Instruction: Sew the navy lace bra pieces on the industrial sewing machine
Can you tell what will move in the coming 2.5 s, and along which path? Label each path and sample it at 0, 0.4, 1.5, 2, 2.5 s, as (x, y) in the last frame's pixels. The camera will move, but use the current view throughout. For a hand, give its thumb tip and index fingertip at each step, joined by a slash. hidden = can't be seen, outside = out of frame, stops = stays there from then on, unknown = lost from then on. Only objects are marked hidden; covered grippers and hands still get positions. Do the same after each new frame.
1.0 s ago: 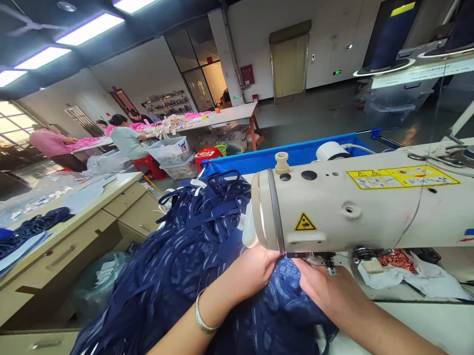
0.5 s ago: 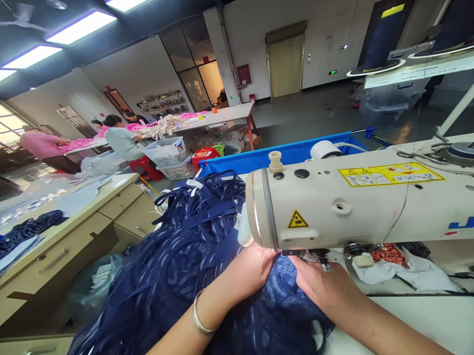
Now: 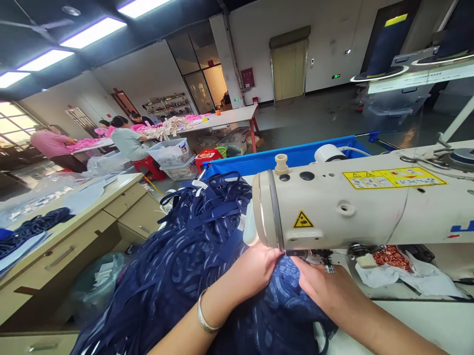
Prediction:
left hand: (279, 258)/(289, 261) (279, 258)/(289, 259) (277, 260)/(286, 258) (279, 253)/(290, 246) (278, 252)/(288, 245)

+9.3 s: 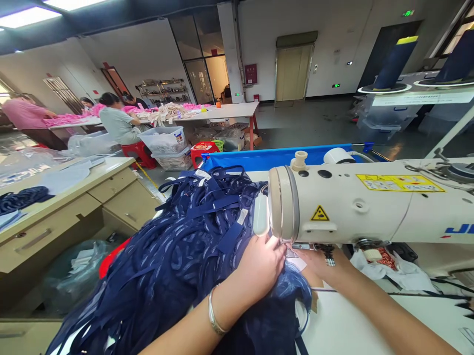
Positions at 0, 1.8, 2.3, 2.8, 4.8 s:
navy lace bra piece: hidden hidden hidden (272, 303) (286, 285)

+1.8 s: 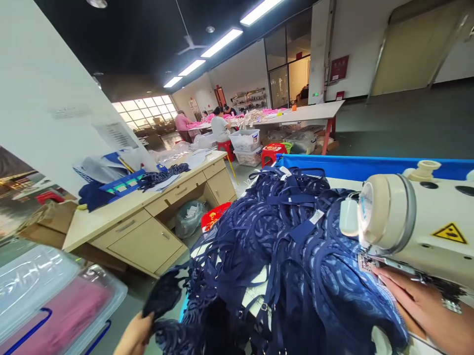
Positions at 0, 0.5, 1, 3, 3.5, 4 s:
navy lace bra piece: hidden hidden (348, 293) (362, 295) (364, 293) (359, 294)

